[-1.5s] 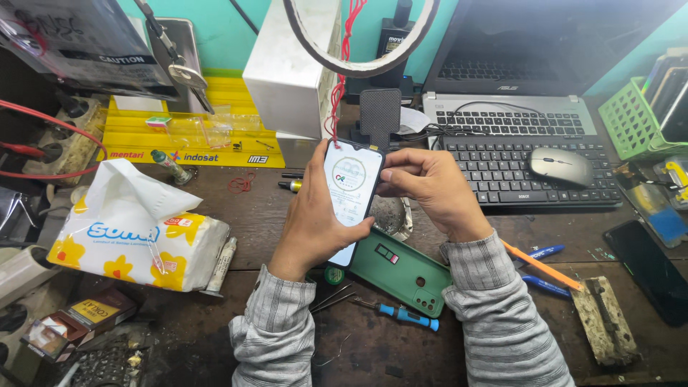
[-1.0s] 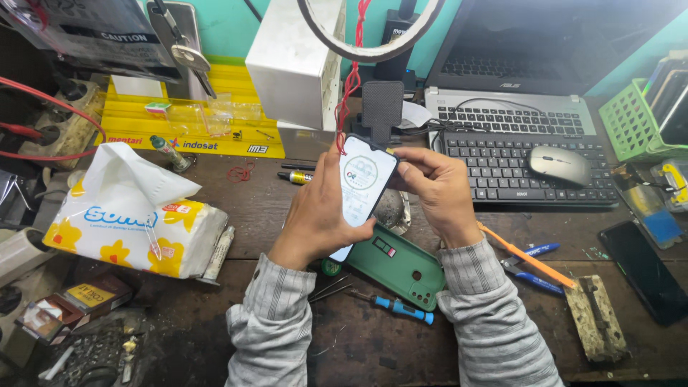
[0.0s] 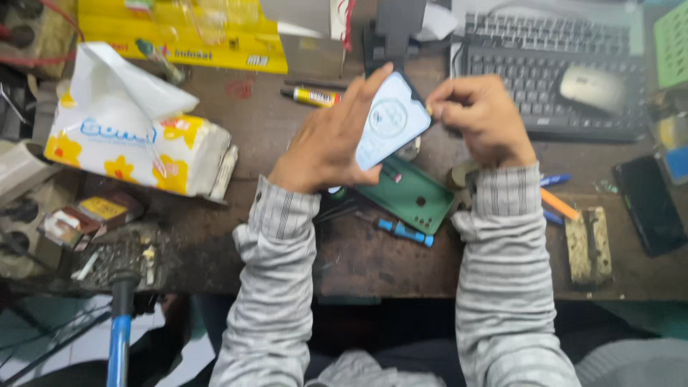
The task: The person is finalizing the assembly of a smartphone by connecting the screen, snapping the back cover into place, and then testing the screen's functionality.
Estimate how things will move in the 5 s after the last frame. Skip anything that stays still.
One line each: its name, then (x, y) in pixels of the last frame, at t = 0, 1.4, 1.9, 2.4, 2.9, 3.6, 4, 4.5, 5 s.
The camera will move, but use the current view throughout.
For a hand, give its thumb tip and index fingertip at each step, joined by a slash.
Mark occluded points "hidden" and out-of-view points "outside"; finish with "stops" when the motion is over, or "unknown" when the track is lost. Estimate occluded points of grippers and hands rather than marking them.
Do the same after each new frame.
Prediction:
smartphone body with screen: (385, 127) (332, 95) (336, 95) (336, 97) (351, 101) (390, 128) (392, 136) (396, 149) (398, 147)
left hand: (374, 179)/(387, 74) (319, 66)/(271, 70) (336, 66)/(277, 64) (350, 82)/(290, 55) (378, 103)/(311, 48) (397, 135)/(371, 67) (424, 157)/(381, 69) (425, 174)/(406, 78) (427, 173)/(402, 80)
right hand: (432, 116)/(428, 117) (396, 125)/(384, 112) (402, 118)/(392, 105) (408, 138)/(401, 137) (398, 141)/(389, 131) (403, 126)/(394, 121) (407, 115)/(397, 101) (424, 98)/(416, 88) (424, 87)/(413, 81)

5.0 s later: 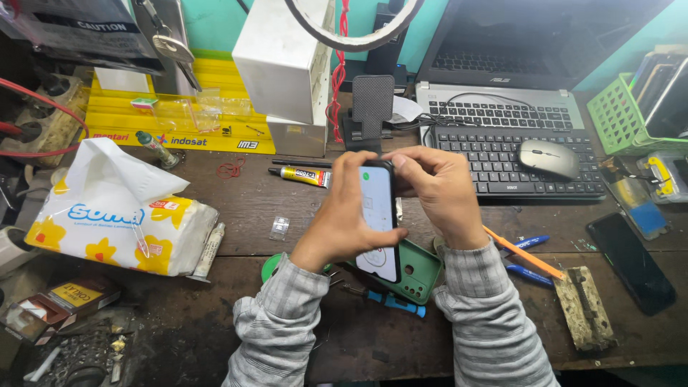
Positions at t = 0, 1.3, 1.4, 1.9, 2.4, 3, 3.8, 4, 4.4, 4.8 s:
smartphone body with screen: (377, 218) (336, 177) (335, 176) (329, 176) (322, 186) (316, 199) (315, 200) (315, 200) (321, 201) (307, 195)
black phone back cover: hidden (343, 163) (343, 162) (341, 158) (353, 153) (371, 141) (375, 131) (376, 131) (377, 132) (362, 124)
left hand: (407, 241)/(376, 159) (362, 182)/(299, 124) (360, 182)/(300, 126) (340, 167)/(286, 131) (325, 167)/(291, 132) (318, 178)/(313, 131) (322, 184)/(311, 125) (323, 185)/(313, 125) (331, 185)/(316, 126) (315, 178)/(297, 123)
right hand: (396, 164)/(386, 160) (374, 203)/(360, 182) (378, 200)/(362, 178) (378, 188)/(371, 163) (394, 175)/(387, 157) (427, 155)/(418, 135) (378, 174)/(378, 175) (381, 174)/(377, 173) (374, 173)/(387, 174) (416, 159)/(421, 163)

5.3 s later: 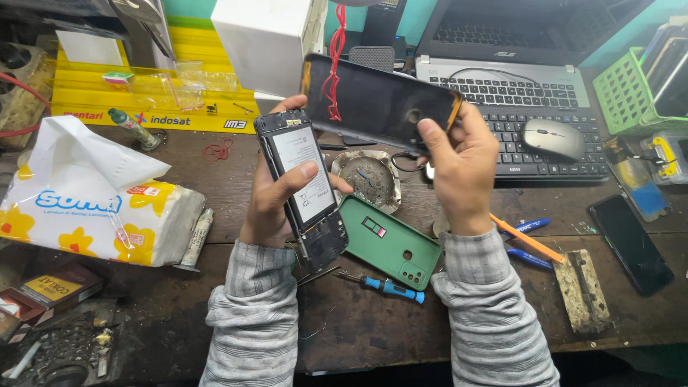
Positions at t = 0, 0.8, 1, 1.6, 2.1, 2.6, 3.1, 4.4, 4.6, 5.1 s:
smartphone body with screen: (302, 185) (281, 184) (286, 186) (288, 189) (288, 187) (300, 191) (306, 193) (300, 192) stops
black phone back cover: (381, 104) (345, 90) (354, 93) (357, 97) (351, 97) (367, 109) (376, 116) stops
left hand: (314, 174)/(304, 106) (295, 177)/(288, 105) (303, 182)/(300, 111) (309, 182)/(305, 114) (311, 178)/(304, 112) (324, 186)/(320, 115) (334, 192)/(333, 122) (325, 187)/(323, 121) stops
right hand: (423, 129)/(432, 116) (379, 182)/(373, 176) (370, 184)/(372, 177) (368, 183)/(375, 178) (411, 162)/(390, 159) (409, 143)/(401, 139) (395, 144)/(389, 148) (404, 142)/(391, 151) (399, 140)/(389, 146) (387, 144)/(386, 156)

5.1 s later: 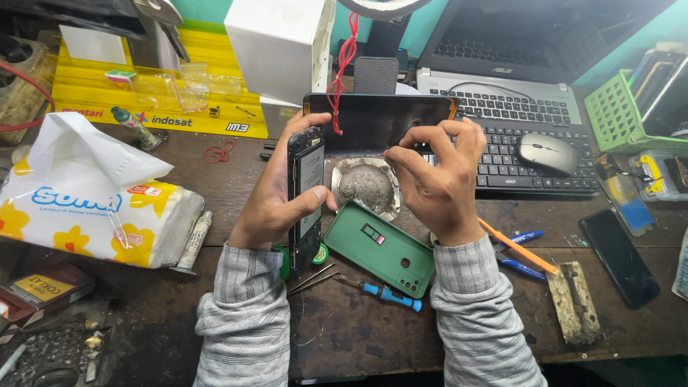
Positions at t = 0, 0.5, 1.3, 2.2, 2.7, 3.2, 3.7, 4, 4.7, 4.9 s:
smartphone body with screen: (306, 198) (307, 199) (307, 200) (308, 200) (305, 197) (306, 198) (300, 189) (300, 183) (324, 177) (332, 178)
black phone back cover: (378, 124) (381, 126) (381, 125) (381, 125) (377, 124) (377, 125) (351, 106) (336, 93) (350, 97) (353, 97)
left hand: (331, 195)/(331, 127) (334, 197)/(334, 128) (331, 196)/(332, 127) (331, 194)/(332, 128) (330, 193)/(329, 127) (329, 194)/(329, 127) (320, 184)/(307, 118) (321, 171)/(292, 110) (351, 175)/(315, 113) (356, 175)/(316, 115)
right hand: (391, 152)/(390, 164) (414, 162)/(385, 163) (395, 152)/(390, 162) (396, 154)/(390, 168) (398, 158)/(406, 160) (407, 153)/(402, 164) (369, 201)/(364, 193) (310, 252)/(322, 207) (332, 220)/(343, 205) (338, 215)/(349, 207)

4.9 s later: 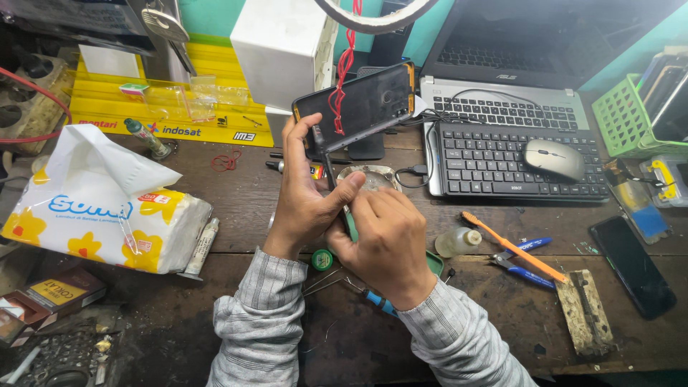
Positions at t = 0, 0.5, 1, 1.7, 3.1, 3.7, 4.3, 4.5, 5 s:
smartphone body with screen: (334, 185) (393, 178) (465, 133) (442, 155) (455, 185) (418, 197) (464, 170) (462, 179) (475, 162)
black phone back cover: (355, 106) (338, 100) (335, 99) (394, 125) (388, 189) (345, 209) (341, 208) stops
left hand: (358, 182)/(319, 124) (338, 173)/(302, 117) (332, 171)/(296, 115) (331, 203)/(344, 132) (308, 152)/(337, 167) (351, 186)/(368, 167) (347, 198)/(357, 150) (350, 198)/(357, 153) (345, 204)/(351, 147)
right hand: (341, 222)/(352, 213) (413, 180)/(403, 176) (495, 138)/(477, 126) (483, 135)/(465, 126) (478, 165)/(468, 151) (430, 173)/(416, 160) (498, 149)/(504, 143) (494, 151)/(503, 160) (507, 182)/(502, 162)

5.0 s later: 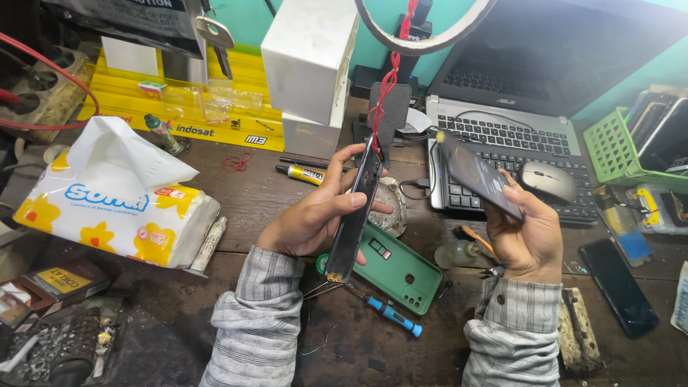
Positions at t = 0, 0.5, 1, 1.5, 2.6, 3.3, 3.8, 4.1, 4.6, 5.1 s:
smartphone body with screen: (479, 176) (472, 177) (565, 158) (526, 182) (390, 271) (370, 291) (357, 295) (351, 294) (347, 334) (352, 366)
black phone back cover: (355, 209) (383, 216) (388, 219) (359, 251) (360, 292) (357, 292) (348, 297) (342, 296) hidden hidden
left hand: (364, 205)/(368, 154) (394, 216)/(386, 154) (397, 221)/(390, 154) (366, 264)/(341, 178) (373, 321)/(305, 224) (383, 341)/(319, 235) (385, 328)/(338, 243) (387, 330)/(339, 242) (365, 331)/(337, 245) (383, 370)/(384, 290)
right hand: (509, 197)/(504, 178) (499, 196)/(486, 184) (536, 197)/(543, 160) (546, 200)/(499, 176) (402, 316)/(406, 278) (385, 341)/(382, 297) (376, 354)/(373, 309) (369, 360)/(369, 315) (430, 272)/(411, 253) (381, 287)/(370, 284)

